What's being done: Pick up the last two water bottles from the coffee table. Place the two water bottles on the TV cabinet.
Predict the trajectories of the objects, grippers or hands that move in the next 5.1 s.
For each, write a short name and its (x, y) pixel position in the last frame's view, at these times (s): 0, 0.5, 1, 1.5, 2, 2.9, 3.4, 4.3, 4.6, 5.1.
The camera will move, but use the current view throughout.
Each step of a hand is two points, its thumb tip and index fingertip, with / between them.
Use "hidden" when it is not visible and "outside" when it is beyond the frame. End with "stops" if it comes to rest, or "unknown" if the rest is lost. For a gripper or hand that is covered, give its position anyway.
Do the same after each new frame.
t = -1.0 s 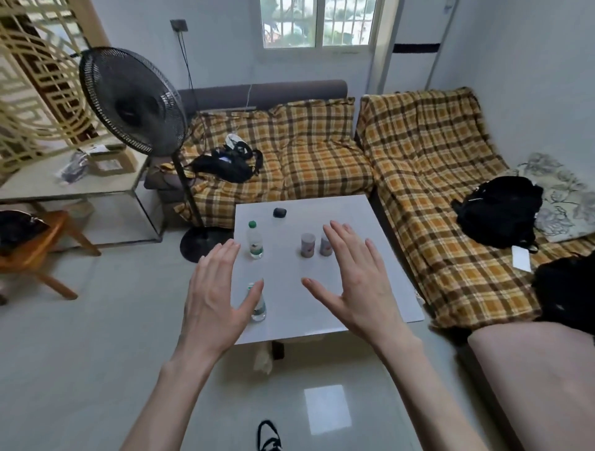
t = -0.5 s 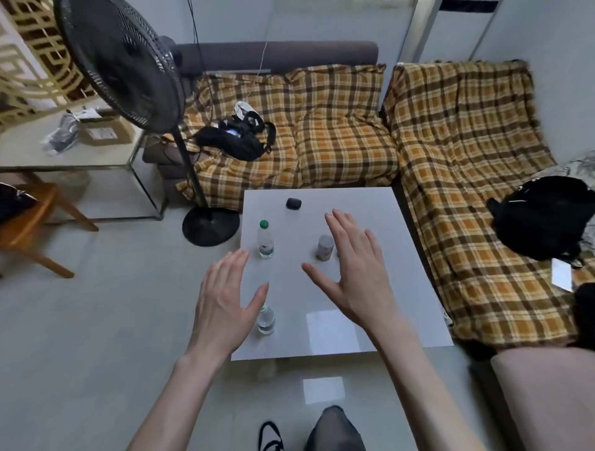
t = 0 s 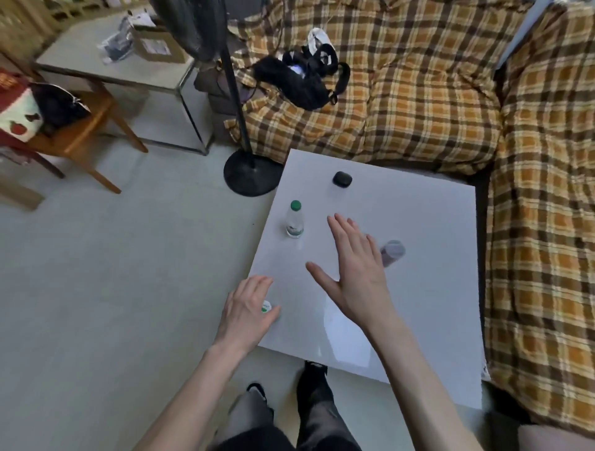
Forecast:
clear water bottle with white and green cap: (268, 308) (272, 314) (275, 281) (267, 266) (242, 275) outside outside hidden hidden hidden
clear water bottle with green cap: (295, 220) (295, 220) (295, 220) (292, 225) (280, 241) outside outside hidden hidden hidden
left hand: (277, 307)/(271, 280) (266, 313)/(266, 305) (273, 271)/(266, 268) (262, 252)/(254, 252) (235, 265)/(226, 269) outside unknown
right hand: (312, 260)/(334, 218) (307, 250)/(318, 217) (294, 217)/(299, 190) (298, 218)/(293, 211) (276, 231)/(274, 221) outside unknown

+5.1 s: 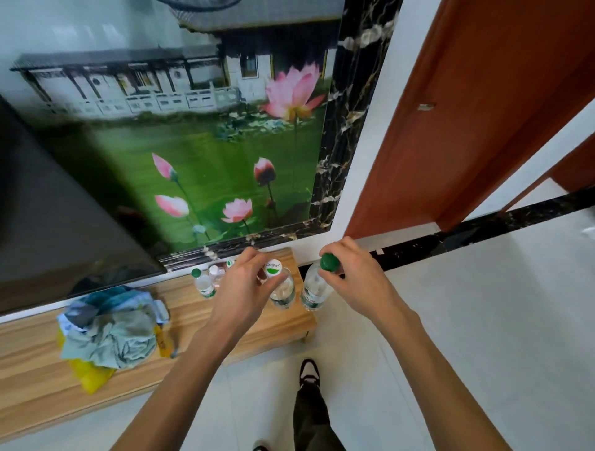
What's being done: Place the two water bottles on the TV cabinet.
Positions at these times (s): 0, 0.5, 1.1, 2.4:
clear water bottle with white and green cap: (280, 285) (281, 246) (268, 251) (267, 258)
clear water bottle with green cap: (319, 283) (305, 238) (287, 246) (279, 255)
left hand: (286, 272)/(278, 261) (285, 246)/(280, 237) (271, 255)/(268, 248) (269, 259)/(266, 251)
right hand: (320, 270)/(322, 256) (305, 238)/(307, 229) (287, 252)/(286, 244) (280, 261)/(278, 251)

